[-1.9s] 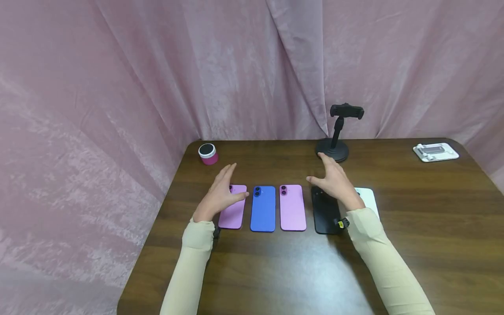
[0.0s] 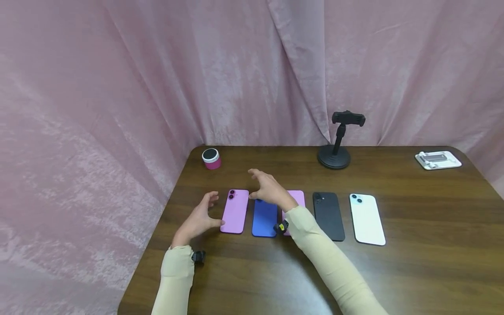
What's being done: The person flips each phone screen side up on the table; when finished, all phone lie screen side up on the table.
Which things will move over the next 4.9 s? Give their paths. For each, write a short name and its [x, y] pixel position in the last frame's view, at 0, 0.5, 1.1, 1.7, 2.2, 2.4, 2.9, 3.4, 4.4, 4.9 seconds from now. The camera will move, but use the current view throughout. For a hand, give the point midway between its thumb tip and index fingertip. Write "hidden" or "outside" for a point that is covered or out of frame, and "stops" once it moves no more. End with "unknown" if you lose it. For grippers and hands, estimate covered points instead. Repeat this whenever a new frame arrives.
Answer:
left hand: [219, 207] [223, 211] [225, 215] [227, 216] [226, 216] [226, 216] [228, 216] [237, 212] stops
right hand: [247, 184] [240, 192] [237, 196] [235, 198] [237, 197] [237, 197] [237, 192] [237, 188] stops

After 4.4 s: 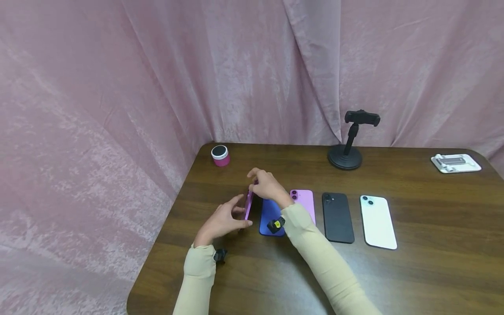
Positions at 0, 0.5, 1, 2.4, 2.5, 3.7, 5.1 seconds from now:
left hand: [246, 208] [242, 209] [239, 209] [235, 211] [234, 212] [230, 215] [243, 205]
right hand: [247, 182] [245, 183] [244, 184] [247, 193] [247, 194] [248, 195] [252, 181]

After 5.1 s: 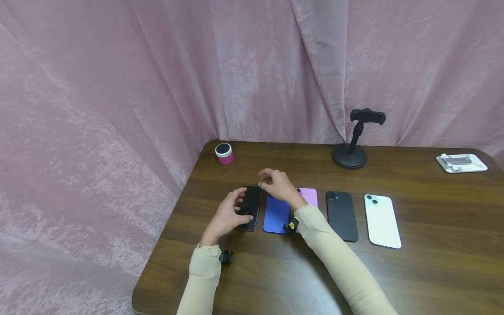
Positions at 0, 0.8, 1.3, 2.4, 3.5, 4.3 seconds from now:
left hand: [247, 202] [270, 208] [271, 214] [267, 215] [282, 209] [281, 208]
right hand: [256, 178] [276, 182] [281, 191] [282, 189] [282, 185] [280, 181]

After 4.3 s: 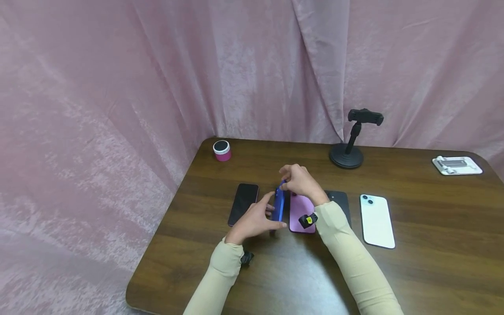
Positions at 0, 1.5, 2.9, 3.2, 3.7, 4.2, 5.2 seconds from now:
left hand: [278, 207] [265, 209] [260, 211] [259, 210] [261, 211] [261, 208] [276, 202]
right hand: [277, 180] [275, 189] [273, 191] [273, 192] [273, 191] [274, 191] [286, 176]

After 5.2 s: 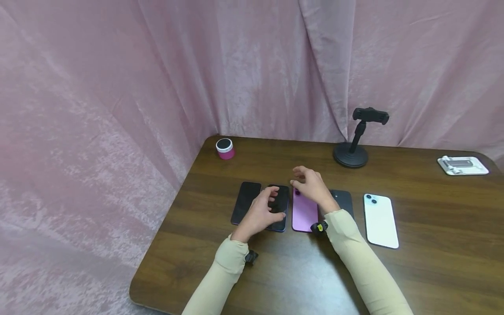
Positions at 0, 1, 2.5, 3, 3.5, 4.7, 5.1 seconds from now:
left hand: [279, 200] [295, 205] [300, 219] [299, 220] [300, 219] [305, 217] [313, 213]
right hand: [290, 175] [305, 182] [306, 192] [308, 192] [308, 189] [314, 182] [311, 180]

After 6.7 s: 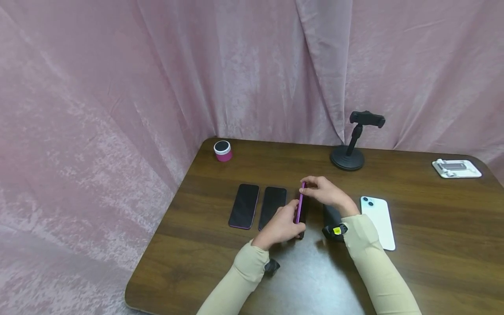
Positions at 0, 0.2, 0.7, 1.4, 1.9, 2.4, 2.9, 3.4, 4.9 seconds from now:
right hand: [297, 186] [298, 186] [299, 189] [297, 192] [298, 194] [299, 196] [300, 196] [301, 197] [305, 184]

